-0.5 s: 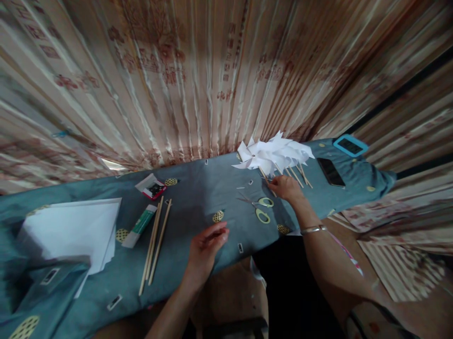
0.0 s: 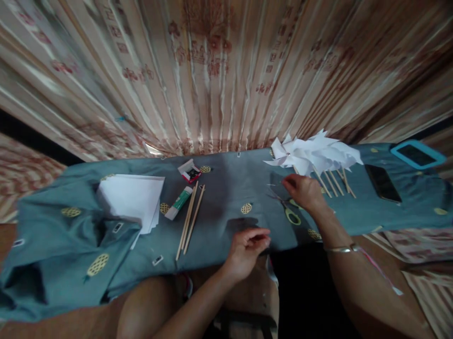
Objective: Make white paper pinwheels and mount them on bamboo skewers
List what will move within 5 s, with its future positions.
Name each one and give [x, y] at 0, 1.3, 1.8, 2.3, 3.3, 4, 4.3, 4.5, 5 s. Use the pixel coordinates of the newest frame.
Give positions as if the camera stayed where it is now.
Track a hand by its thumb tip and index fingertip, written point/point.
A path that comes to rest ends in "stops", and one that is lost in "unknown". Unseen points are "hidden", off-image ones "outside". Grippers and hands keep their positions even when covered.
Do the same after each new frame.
white square paper sheet: [134, 197] [134, 197] [138, 201] [132, 170] [250, 217] [242, 215] stops
left hand: [272, 240]/[271, 233] [279, 271]/[290, 274] unknown
right hand: [283, 183]/[283, 184] [142, 197]/[148, 200] [156, 188]/[164, 185] [175, 167]/[179, 170] [268, 241]/[261, 223] [253, 209]/[251, 208] [252, 207]/[251, 206] stops

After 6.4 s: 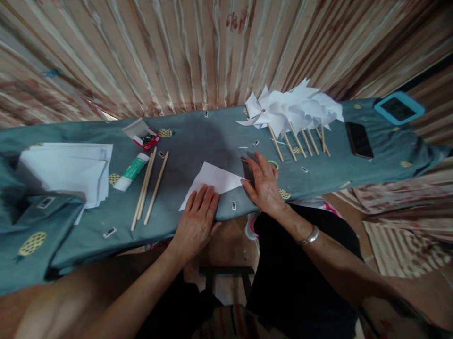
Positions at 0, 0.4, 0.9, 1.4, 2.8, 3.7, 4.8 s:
white square paper sheet: [214, 182] [211, 181] [212, 184] [211, 184] [223, 169] [208, 197] [215, 188]
left hand: [218, 219]/[218, 195] [214, 220]/[216, 196] [187, 240]/[190, 214] [190, 235]/[185, 210] [208, 194]/[217, 184] [196, 224]/[205, 213] [231, 223]/[231, 198]
right hand: [241, 182]/[244, 160] [229, 186]/[231, 165] [247, 180]/[248, 160] [237, 182]/[236, 170] [240, 184]/[234, 183] [232, 202]/[226, 204] [229, 183]/[230, 185]

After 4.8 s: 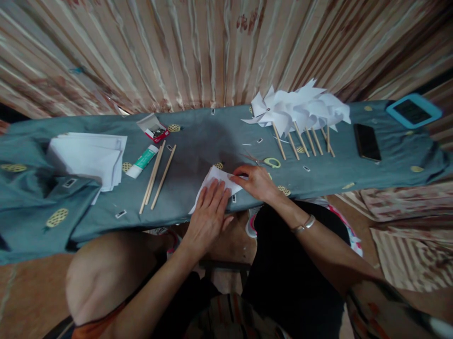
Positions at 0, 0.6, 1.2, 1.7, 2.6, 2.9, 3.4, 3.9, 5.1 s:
white square paper sheet: [218, 181] [219, 181] [221, 181] [221, 180] [223, 182] [221, 186] [220, 188] [221, 187] [214, 196]
left hand: [231, 214]/[232, 191] [230, 215]/[227, 190] [229, 213]/[226, 188] [227, 213]/[225, 189] [225, 212]/[225, 188] [206, 219]/[212, 197] [187, 229]/[198, 206] [188, 229]/[196, 207] [192, 208]/[189, 194]
right hand: [231, 177]/[232, 179] [234, 177]/[235, 180] [234, 177]/[235, 179] [227, 192]/[232, 173] [235, 188]/[238, 168] [238, 187]/[241, 168] [253, 185]/[255, 167] [261, 177]/[254, 163] [227, 188]/[228, 188]

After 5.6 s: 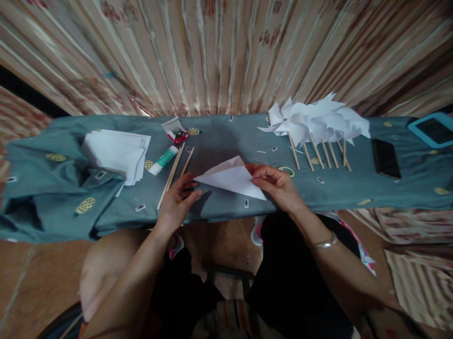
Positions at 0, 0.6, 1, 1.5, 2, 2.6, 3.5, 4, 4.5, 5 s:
white square paper sheet: [232, 179] [232, 174] [231, 169] [223, 171] [236, 179] [226, 178] [226, 180] stops
green-handled scissors: [282, 172] [282, 172] [282, 172] [282, 172] [282, 172] [282, 172] [276, 172] [268, 172] [260, 187] [257, 193]
left hand: [205, 191]/[195, 176] [206, 178]/[202, 177] [190, 169]/[191, 171] [190, 156]/[199, 159] [228, 158]/[227, 162] [225, 161]/[222, 166] [230, 169]/[226, 170] [229, 167]/[225, 170] [226, 171]/[223, 171] [229, 175]/[225, 175]
right hand: [251, 181]/[254, 180] [249, 179]/[253, 176] [246, 168]/[251, 171] [233, 172]/[237, 173] [249, 166]/[252, 158] [240, 167]/[243, 162] [279, 179]/[278, 167] [271, 178]/[269, 170] [258, 204]/[249, 185] [254, 209]/[245, 192]

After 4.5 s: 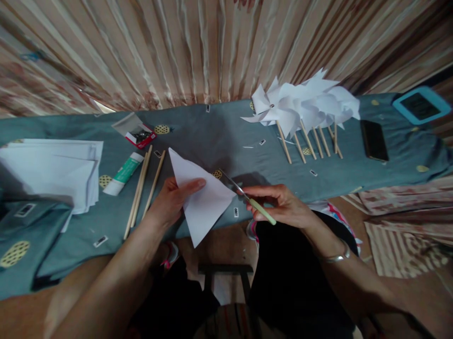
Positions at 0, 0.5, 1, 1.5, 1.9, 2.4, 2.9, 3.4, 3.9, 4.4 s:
white square paper sheet: [201, 196] [204, 197] [204, 200] [202, 198] [205, 203] [209, 209] [214, 214] [217, 220] stops
green-handled scissors: [249, 200] [247, 206] [247, 206] [244, 205] [244, 205] [243, 206] [242, 205] [241, 206] [241, 207] [244, 199]
left hand: [206, 184]/[202, 182] [210, 188]/[205, 186] [210, 188]/[204, 183] [207, 186]/[202, 182] [212, 191]/[207, 187] [216, 194]/[212, 192] [222, 200]/[217, 196] [226, 204]/[223, 202] stops
right hand: [249, 220]/[236, 195] [244, 226]/[233, 203] [243, 225]/[233, 201] [241, 222]/[231, 201] [240, 222]/[231, 200] [239, 223]/[231, 201] [240, 220]/[229, 201] [246, 215]/[230, 200] [245, 216]/[230, 201] [247, 208]/[235, 196]

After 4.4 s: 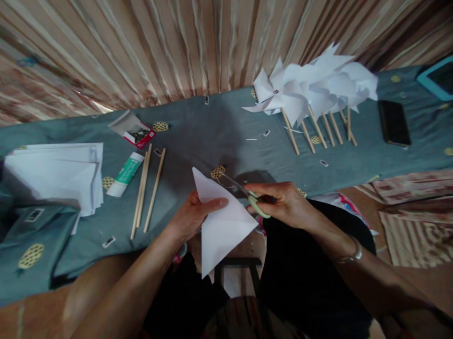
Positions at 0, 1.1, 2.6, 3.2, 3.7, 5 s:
white square paper sheet: [221, 220] [158, 169] [218, 172] [220, 183] [220, 183] [232, 176]
green-handled scissors: [248, 195] [294, 165] [293, 163] [293, 163] [293, 163] [287, 164]
left hand: [230, 203]/[226, 200] [143, 154]/[142, 154] [186, 181]/[187, 153] [190, 201]/[211, 195] [196, 207]/[209, 195] [196, 166]/[197, 159]
right hand: [252, 204]/[239, 192] [296, 167]/[297, 169] [229, 165]/[228, 159] [240, 162]/[240, 141] [245, 171]/[231, 163] [289, 169]/[291, 162]

